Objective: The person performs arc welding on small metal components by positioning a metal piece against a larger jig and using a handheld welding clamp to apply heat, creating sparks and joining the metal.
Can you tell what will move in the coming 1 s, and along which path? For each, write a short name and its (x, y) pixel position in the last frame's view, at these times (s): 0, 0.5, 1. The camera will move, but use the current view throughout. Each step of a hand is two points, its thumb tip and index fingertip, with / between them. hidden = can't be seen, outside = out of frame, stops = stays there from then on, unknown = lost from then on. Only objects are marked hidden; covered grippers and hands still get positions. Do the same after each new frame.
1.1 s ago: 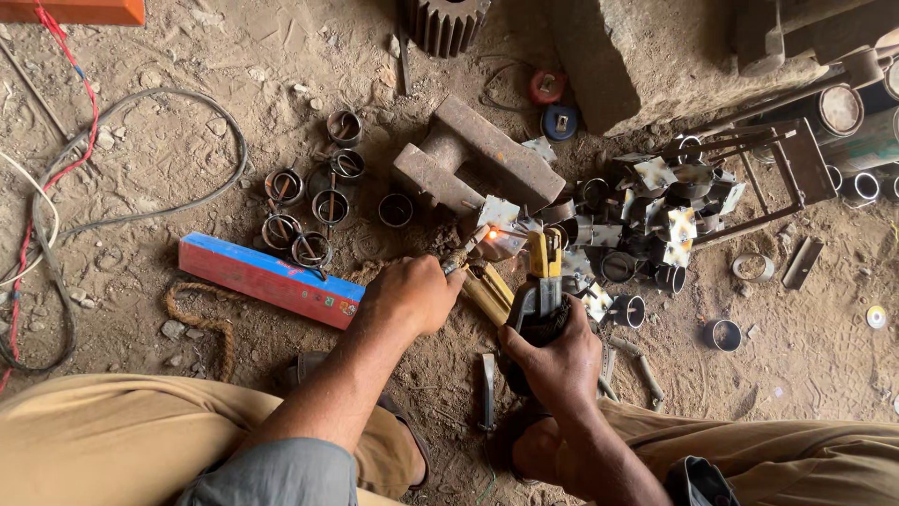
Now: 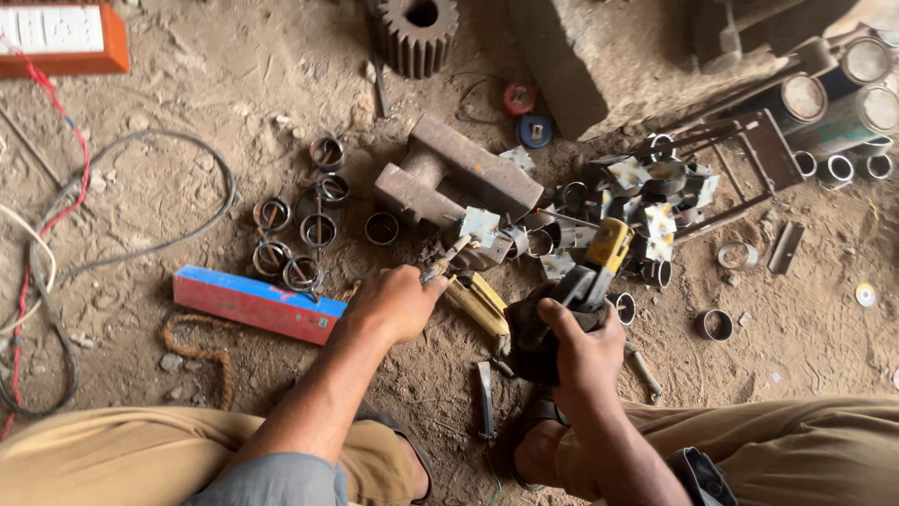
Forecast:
metal pliers: (434, 270) (431, 273) (414, 276)
yellow welding electrode holder with black wrap: (587, 280) (599, 322) (621, 312)
left hand: (441, 279)/(422, 301) (439, 274)/(429, 288) (409, 268)/(422, 286)
right hand: (548, 306)/(565, 300) (579, 333)/(570, 334) (597, 320)/(585, 322)

